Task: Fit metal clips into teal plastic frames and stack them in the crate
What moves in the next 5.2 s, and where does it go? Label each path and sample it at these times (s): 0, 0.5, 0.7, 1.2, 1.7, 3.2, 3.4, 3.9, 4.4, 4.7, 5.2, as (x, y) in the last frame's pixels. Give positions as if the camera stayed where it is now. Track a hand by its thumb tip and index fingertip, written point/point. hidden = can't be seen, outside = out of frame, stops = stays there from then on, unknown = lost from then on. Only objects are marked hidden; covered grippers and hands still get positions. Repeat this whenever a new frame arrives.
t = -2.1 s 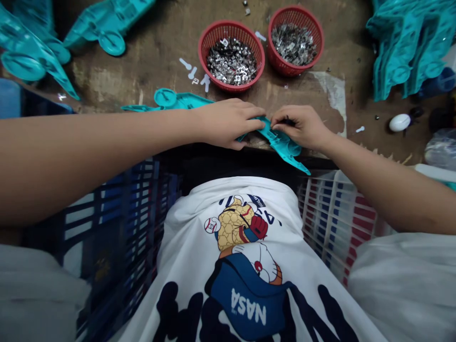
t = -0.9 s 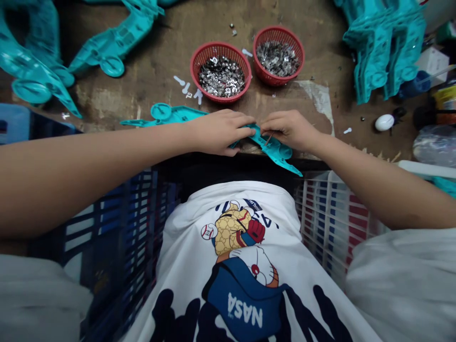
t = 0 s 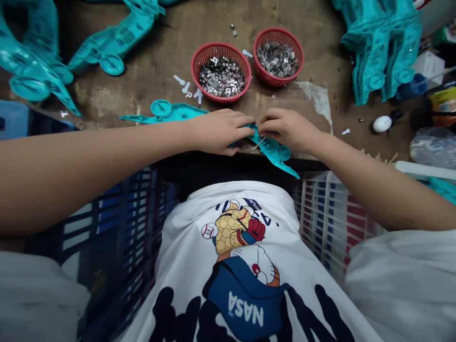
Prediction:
teal plastic frame: (203, 114) (243, 129) (244, 129) (240, 130) (239, 129) (244, 129) (245, 130) (242, 129) (242, 130) (243, 130) (239, 142)
small screwdriver: (264, 140) (275, 110) (275, 114) (254, 118) (241, 131) (262, 133) (273, 128) (281, 104) (285, 103) (277, 116) (280, 116)
left hand: (237, 150)/(254, 138) (232, 148)/(255, 131) (230, 147)/(253, 129) (227, 148)/(245, 132) (225, 149)/(248, 132) (235, 151)/(254, 127) (234, 147)/(258, 120) (234, 146)/(255, 127) (233, 146)/(255, 128) (232, 147)/(252, 125) (237, 137)/(237, 135)
right hand: (260, 133)/(254, 134) (277, 116)/(272, 122) (273, 121)/(269, 124) (252, 129)/(247, 128) (251, 131)/(249, 135) (264, 137)/(267, 144) (268, 133)/(279, 135) (261, 114)/(274, 110) (276, 114)/(271, 103) (270, 126)/(265, 114) (251, 151)/(253, 144)

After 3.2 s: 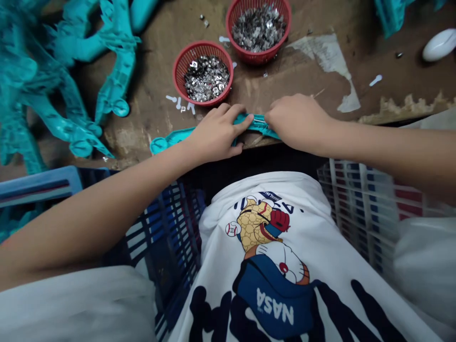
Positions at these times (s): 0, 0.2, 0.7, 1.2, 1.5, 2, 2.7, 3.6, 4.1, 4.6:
teal plastic frame: (244, 123) (246, 124) (242, 123) (243, 125) (244, 124) (243, 138) (237, 139) outside outside outside
teal plastic frame: (121, 42) (121, 42) (121, 42) (121, 42) (121, 42) (121, 42) (121, 42) (114, 22) (105, 22) (226, 127)
small screwdriver: (264, 122) (273, 112) (272, 84) (280, 78) (276, 97) stops
left hand: (241, 149)/(254, 118) (240, 145)/(255, 109) (239, 144)/(256, 117) (238, 144)/(256, 119) (238, 146)/(252, 116) (239, 134)/(239, 132) (232, 125)/(235, 129) (130, 71)/(128, 69) (119, 52)/(103, 45) (274, 204)/(261, 183)
right hand: (267, 125)/(272, 132) (269, 120)/(282, 118) (252, 104)/(265, 94) (274, 95)/(264, 86) (271, 110)/(263, 99) (256, 144)/(258, 135) (254, 159)/(253, 139) outside (299, 22)/outside (234, 124)/(221, 106)

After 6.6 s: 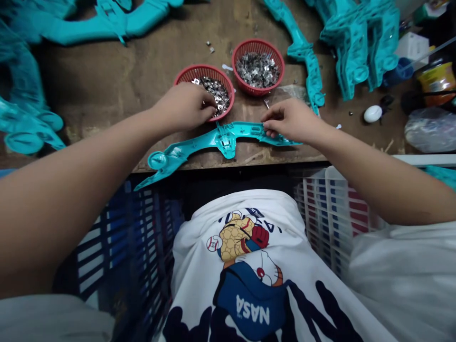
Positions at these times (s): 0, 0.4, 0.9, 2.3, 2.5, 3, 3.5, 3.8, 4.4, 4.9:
teal plastic frame: (225, 137) (226, 138) (226, 138) (232, 143) (232, 143) (234, 148) (232, 150) stops
left hand: (213, 111)/(215, 112) (213, 116)/(211, 114) (212, 114)/(209, 113) (252, 113)/(245, 103) (248, 119)/(254, 113) (237, 157)/(246, 152) (234, 154)/(246, 152) (236, 157)/(243, 155) (236, 156)/(239, 160) (236, 159)/(242, 160)
right hand: (252, 131)/(255, 127) (251, 128)/(254, 127) (254, 133)/(254, 129) (243, 117)/(234, 120) (247, 114)/(244, 117) (260, 116)/(251, 119) (254, 116)/(252, 109) (254, 120)/(250, 108) (250, 118)/(246, 116) (254, 121)/(252, 123)

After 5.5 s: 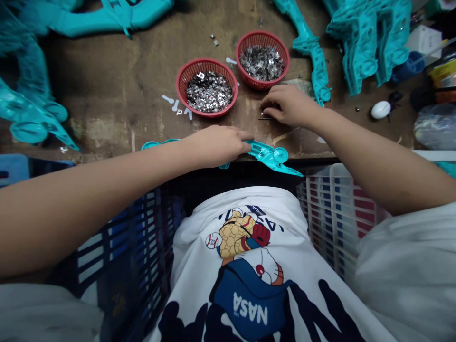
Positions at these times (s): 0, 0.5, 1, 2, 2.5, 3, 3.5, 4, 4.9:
teal plastic frame: (234, 148) (233, 149) (232, 145) (236, 142) (237, 141) (237, 140) (237, 139) (238, 140) outside
small screwdriver: (268, 119) (269, 120) (260, 128) (267, 127) (265, 135) (259, 132) (277, 102) (272, 108) (265, 117)
left hand: (238, 151)/(243, 156) (239, 151)/(242, 155) (237, 146)/(239, 152) (235, 142)/(242, 133) (237, 143)/(244, 141) (240, 146)/(247, 143) (238, 140)/(247, 138) (239, 140)/(245, 139) (230, 88)/(251, 57)
right hand: (258, 115)/(256, 115) (259, 118)/(256, 115) (254, 134)/(247, 138) (269, 135)/(265, 133) (266, 144)/(260, 143) (259, 141)/(260, 143) (263, 113)/(257, 111) (257, 119)/(251, 115) (304, 54)/(312, 22)

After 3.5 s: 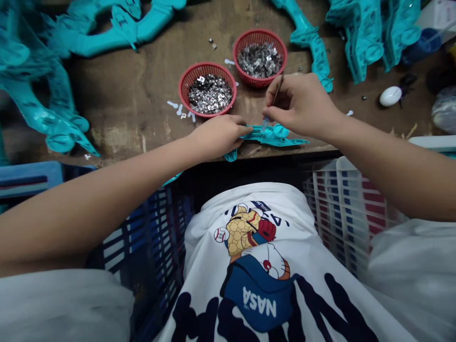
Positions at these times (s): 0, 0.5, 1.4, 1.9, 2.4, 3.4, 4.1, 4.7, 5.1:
teal plastic frame: (239, 138) (240, 138) outside (298, 38) (297, 35) (305, 28) stops
teal plastic frame: (125, 30) (125, 30) (125, 30) (122, 34) (126, 5) (240, 137) stops
small screwdriver: (274, 98) (271, 105) (266, 115) stops
left hand: (240, 139)/(249, 136) (240, 139)/(247, 137) (227, 89)/(245, 57) (141, 66)/(112, 43) (104, 33)/(96, 21) (228, 162)/(230, 144) (215, 143)/(223, 140) (227, 119)/(220, 121) (214, 108)/(220, 116)
right hand: (261, 110)/(256, 109) (256, 116)/(251, 113) (301, 47)/(308, 13) (304, 60)/(318, 52) (296, 59)/(322, 42) (266, 149)/(266, 130) (264, 74)/(260, 74) (269, 48)/(264, 49) (268, 114)/(273, 117)

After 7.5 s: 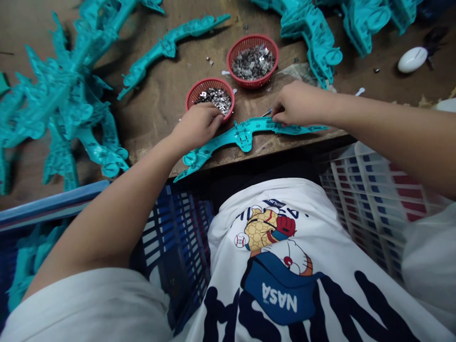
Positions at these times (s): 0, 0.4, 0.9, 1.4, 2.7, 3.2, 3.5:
left hand: (220, 119)/(223, 125) (212, 110)/(213, 106) (213, 102)/(214, 105) (227, 124)/(235, 121) (247, 94)/(245, 95) (252, 83)/(251, 78) (250, 158)/(257, 137)
right hand: (262, 125)/(267, 122) (261, 126)/(266, 122) (257, 133)/(261, 127) (260, 127)/(260, 123) (260, 100)/(248, 94) (239, 82)/(226, 72) (262, 114)/(258, 122)

